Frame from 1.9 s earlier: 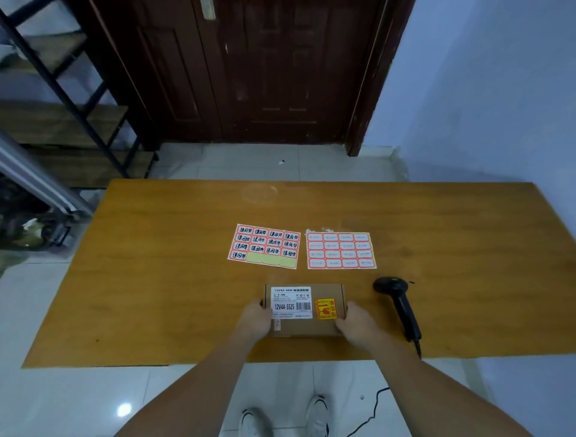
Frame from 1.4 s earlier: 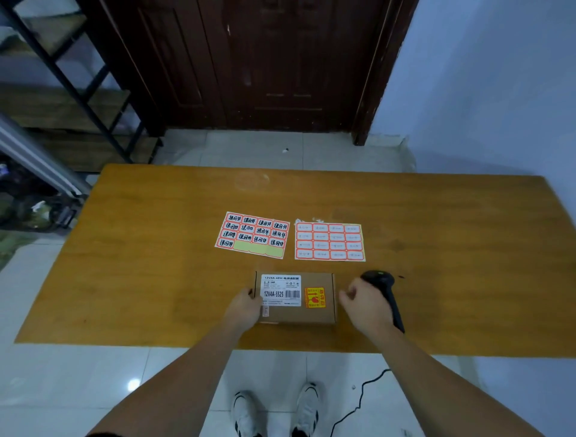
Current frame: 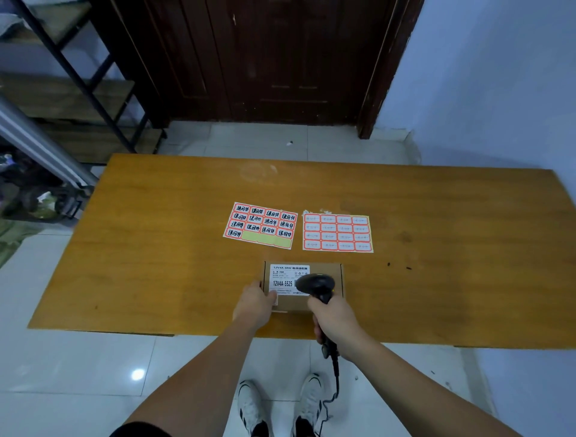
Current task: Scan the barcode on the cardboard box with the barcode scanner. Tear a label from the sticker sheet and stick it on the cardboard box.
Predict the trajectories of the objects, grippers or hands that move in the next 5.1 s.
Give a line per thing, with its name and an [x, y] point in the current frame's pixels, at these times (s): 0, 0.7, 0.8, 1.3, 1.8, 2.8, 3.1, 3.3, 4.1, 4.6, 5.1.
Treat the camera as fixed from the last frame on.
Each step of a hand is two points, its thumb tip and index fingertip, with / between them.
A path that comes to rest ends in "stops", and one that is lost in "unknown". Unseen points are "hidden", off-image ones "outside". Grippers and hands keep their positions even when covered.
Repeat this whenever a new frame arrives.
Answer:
black barcode scanner: [322, 304] [322, 304] [323, 302] [400, 276] [401, 283] stops
sticker sheet with bold black writing: [261, 225] [261, 225] [261, 225] [261, 225] [261, 225] [261, 225] [261, 225] [261, 225] [263, 223] [250, 214] [252, 213]
left hand: [274, 289]/[265, 284] [275, 289]/[266, 284] [274, 289]/[266, 284] [274, 288]/[262, 285] [272, 292]/[257, 288] [234, 243]/[229, 229] [236, 241]/[230, 228] [238, 238]/[231, 227] [238, 222]/[237, 228] [233, 224]/[232, 226] [248, 221]/[247, 222]
right hand: [311, 303]/[314, 318] [310, 303]/[311, 316] [311, 300]/[313, 312] [388, 270]/[390, 278] [392, 280]/[395, 288] [252, 250]/[261, 234] [239, 246]/[249, 232] [240, 249]/[251, 234] [246, 250]/[250, 234] [239, 226]/[244, 220] [250, 229]/[249, 229]

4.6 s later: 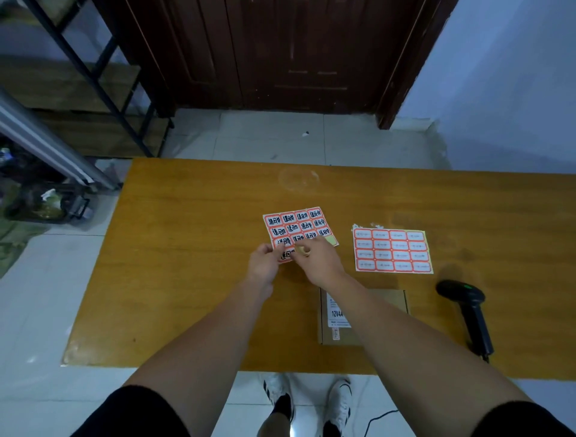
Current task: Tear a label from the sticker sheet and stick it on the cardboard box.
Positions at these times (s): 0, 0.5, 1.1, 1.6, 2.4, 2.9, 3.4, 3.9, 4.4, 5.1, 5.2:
small red-bordered label: [287, 255] [300, 261] [308, 265] [326, 255] [382, 282] [387, 301] [381, 297] stops
left hand: [283, 245]/[282, 249] [303, 244]/[301, 246] [305, 245]/[304, 245] [294, 246]/[289, 253] [373, 276]/[368, 287] [381, 294]/[372, 300] [375, 290]/[365, 296] [377, 291]/[371, 302] [376, 292]/[365, 300] [376, 292]/[353, 278] [372, 289]/[353, 278]
right hand: [292, 250]/[295, 241] [306, 255]/[303, 253] [315, 259]/[315, 261] [336, 251]/[335, 253] [391, 277]/[390, 278] [394, 295]/[396, 299] [387, 291]/[389, 293] [385, 292]/[387, 293] [384, 291]/[388, 293] [380, 289]/[394, 285] [383, 287]/[392, 287]

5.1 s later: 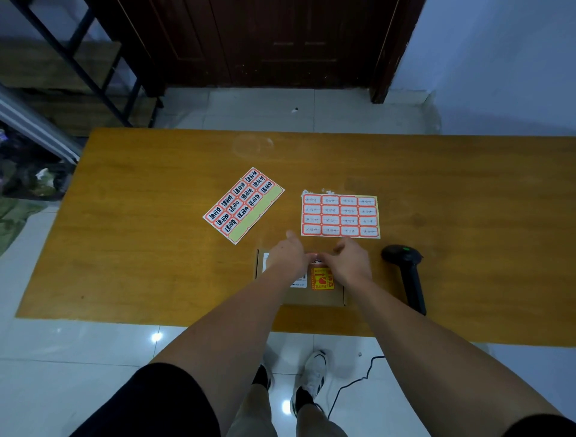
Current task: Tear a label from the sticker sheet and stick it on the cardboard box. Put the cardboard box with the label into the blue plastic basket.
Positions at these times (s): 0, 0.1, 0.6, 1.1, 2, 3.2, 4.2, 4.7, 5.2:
cardboard box: [301, 278] [301, 278] [301, 278] [301, 278] [293, 236] outside hidden outside outside
small red-bordered label: [318, 259] [318, 259] [318, 258] [319, 259] [315, 208] hidden hidden hidden hidden
left hand: [314, 254]/[293, 241] [311, 251]/[293, 240] [317, 260]/[296, 242] [269, 236]/[268, 230] [250, 222]/[246, 227] unknown
right hand: [318, 252]/[333, 247] [322, 250]/[332, 250] [322, 257]/[334, 245] [343, 257]/[354, 250] [332, 217]/[347, 213] outside unknown

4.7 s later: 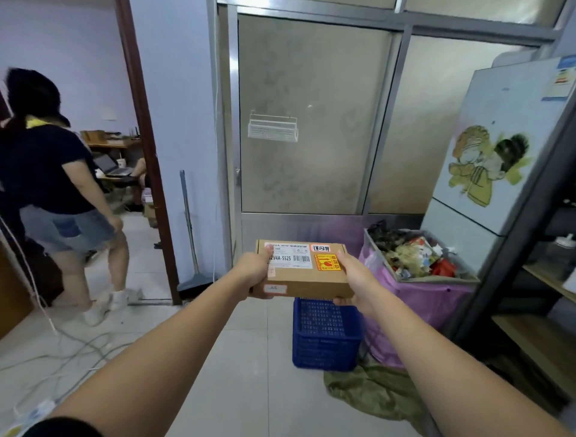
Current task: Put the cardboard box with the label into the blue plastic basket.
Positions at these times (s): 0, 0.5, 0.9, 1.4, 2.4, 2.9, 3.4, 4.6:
cardboard box: [302, 268] [265, 222] [269, 206] [284, 200] [319, 243] [318, 290] [313, 303] [310, 302]
small red-bordered label: [321, 248] [277, 207] [279, 194] [292, 191] [327, 241] [324, 287] [318, 300] [314, 300]
left hand: [270, 246]/[276, 270] [244, 205]/[247, 222] [255, 194]/[258, 205] [273, 189]/[276, 198] [308, 240]/[310, 241] [310, 288]/[305, 287] [307, 300]/[300, 299] [311, 304]/[308, 306]
right hand: [338, 254]/[328, 263] [289, 215]/[286, 220] [287, 198]/[284, 202] [298, 194]/[297, 197] [328, 247]/[330, 246] [326, 292]/[331, 295] [320, 305]/[324, 307] [316, 306]/[319, 304]

